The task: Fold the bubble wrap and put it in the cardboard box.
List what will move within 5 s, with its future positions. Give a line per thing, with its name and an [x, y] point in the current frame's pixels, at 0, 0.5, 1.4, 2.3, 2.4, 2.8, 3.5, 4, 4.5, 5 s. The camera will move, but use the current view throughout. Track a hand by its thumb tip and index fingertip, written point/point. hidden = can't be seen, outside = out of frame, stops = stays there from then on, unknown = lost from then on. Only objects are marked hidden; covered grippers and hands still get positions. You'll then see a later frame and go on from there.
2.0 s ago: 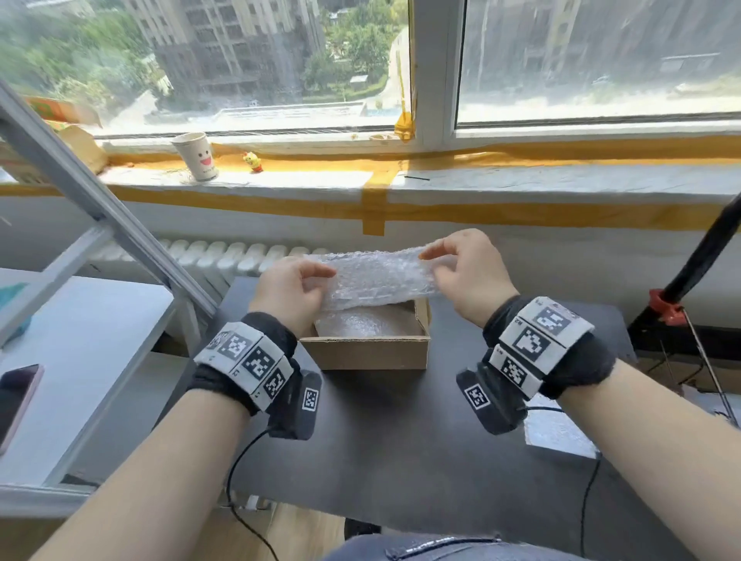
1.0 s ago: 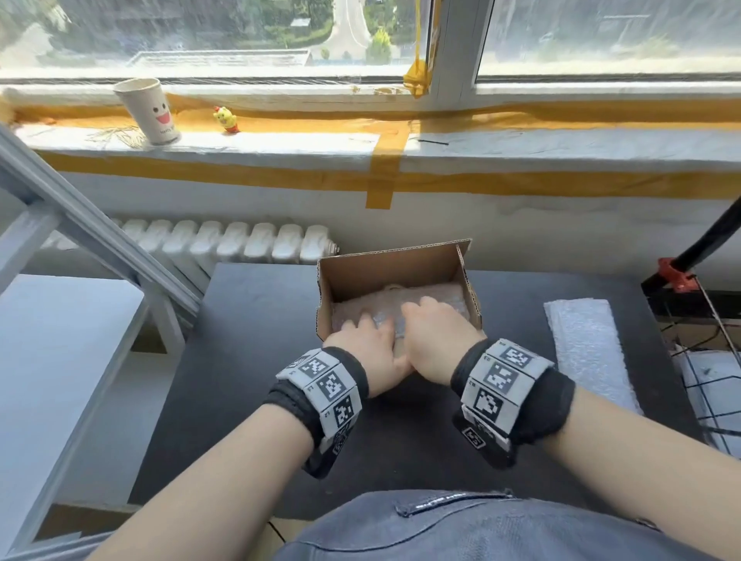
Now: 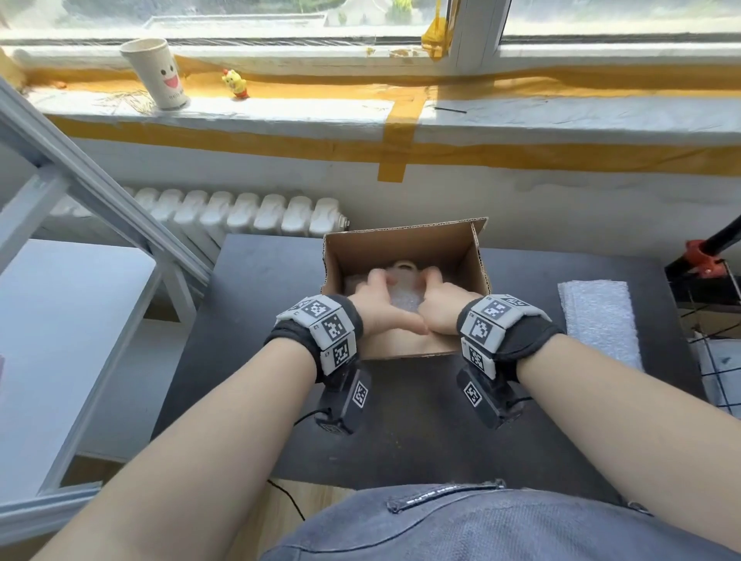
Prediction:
bubble wrap sheet: [601, 325] [601, 325] [601, 325] [596, 345] [599, 345] [612, 312] [476, 236] [417, 273] [405, 275] [404, 288]
left hand: [429, 332]/[388, 284] [386, 307]/[376, 286] [479, 298]/[486, 280] [600, 375]/[599, 366] [600, 374]/[598, 363] [612, 342]/[595, 274] [401, 247]/[350, 198] [411, 297]/[388, 272] [425, 343]/[404, 282] [425, 356]/[400, 292]
right hand: [423, 313]/[427, 279] [430, 308]/[425, 279] [552, 286]/[530, 281] [623, 380]/[641, 362] [629, 378]/[638, 354] [647, 345]/[665, 335] [548, 221]/[567, 175] [461, 248]/[438, 227] [424, 293]/[417, 286] [417, 299]/[417, 270]

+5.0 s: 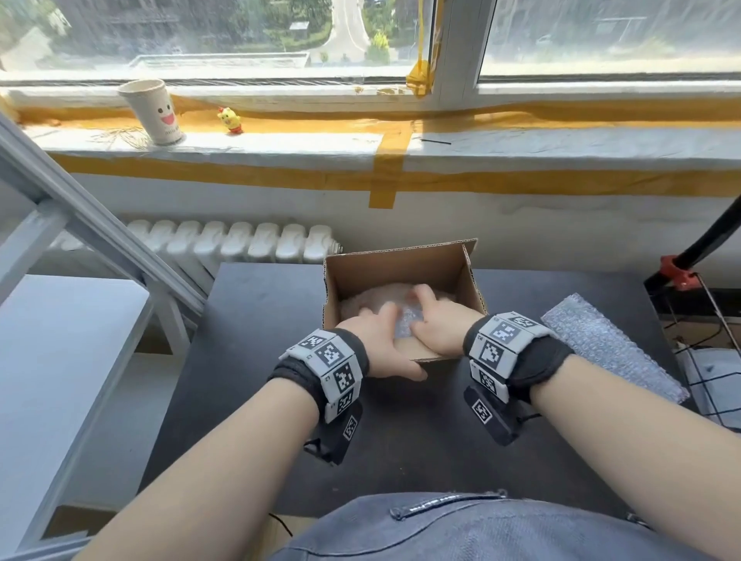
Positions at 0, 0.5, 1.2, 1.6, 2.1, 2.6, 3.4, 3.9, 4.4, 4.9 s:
bubble wrap sheet: [403, 310] [400, 306] [406, 312] [450, 324] stops
bubble wrap sheet: [614, 349] [614, 349] [614, 349] [614, 349] [614, 349] [614, 349] [641, 353] [658, 348] [627, 258] [431, 280]
left hand: [426, 377]/[397, 314] [425, 386]/[395, 321] [428, 384]/[398, 312] [442, 317]/[424, 273] [603, 296]/[585, 253] [704, 317]/[683, 277] [627, 336]/[611, 322] [631, 331]/[600, 259] [547, 242]/[544, 204] [365, 279]/[348, 241]
right hand: [415, 320]/[413, 292] [404, 320]/[409, 301] [411, 317]/[417, 307] [478, 290]/[444, 270] [653, 277]/[617, 262] outside [641, 389]/[660, 362] [710, 357]/[692, 345] [685, 245]/[708, 216] [502, 238]/[477, 231]

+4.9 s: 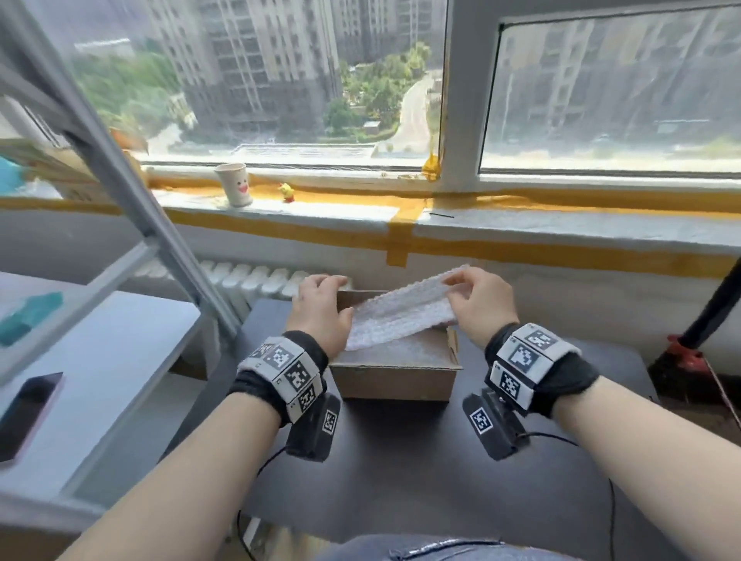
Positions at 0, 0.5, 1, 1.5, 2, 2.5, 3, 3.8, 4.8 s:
bubble wrap sheet: [401, 312] [385, 326] [373, 335] [369, 336] [370, 332] [368, 333] [362, 332] [351, 318] [351, 318]
left hand: [350, 306]/[343, 278] [399, 384]/[382, 328] [391, 389]/[376, 352] [390, 410]/[377, 350] [392, 409]/[379, 340] [388, 408]/[376, 351] [387, 411]/[375, 355] [364, 334]/[332, 292] [345, 361]/[337, 328]
right hand: [460, 285]/[443, 278] [421, 319]/[421, 304] [395, 354]/[400, 336] [392, 357]/[401, 334] [390, 355]/[396, 329] [388, 356]/[395, 332] [387, 356]/[397, 338] [434, 332]/[440, 301] [405, 344]/[412, 317]

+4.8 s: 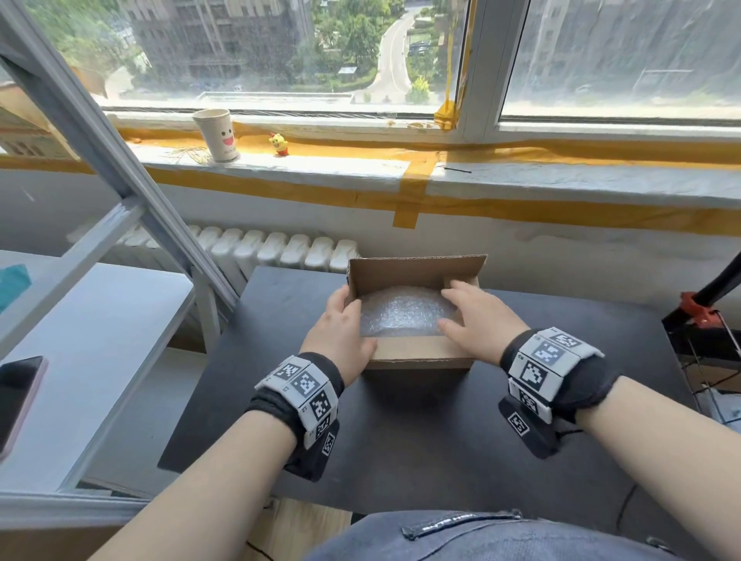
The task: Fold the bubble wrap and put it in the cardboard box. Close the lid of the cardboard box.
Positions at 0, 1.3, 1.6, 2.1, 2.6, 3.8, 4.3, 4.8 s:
brown cardboard box: [413, 320] [418, 317] [418, 315] [419, 314] [417, 318] [446, 309] [463, 292] [470, 280]
left hand: [372, 336]/[359, 299] [393, 347]/[386, 314] [377, 324]/[378, 312] [379, 315]/[361, 254] [378, 314]/[379, 293] [419, 317]/[408, 281] [439, 299]/[426, 265] [449, 285]/[435, 252]
right hand: [437, 315]/[440, 285] [441, 347]/[447, 309] [459, 314]/[458, 305] [452, 312]/[464, 288] [456, 313]/[457, 284] [490, 309]/[509, 287] [511, 291]/[519, 273] [520, 279]/[528, 262]

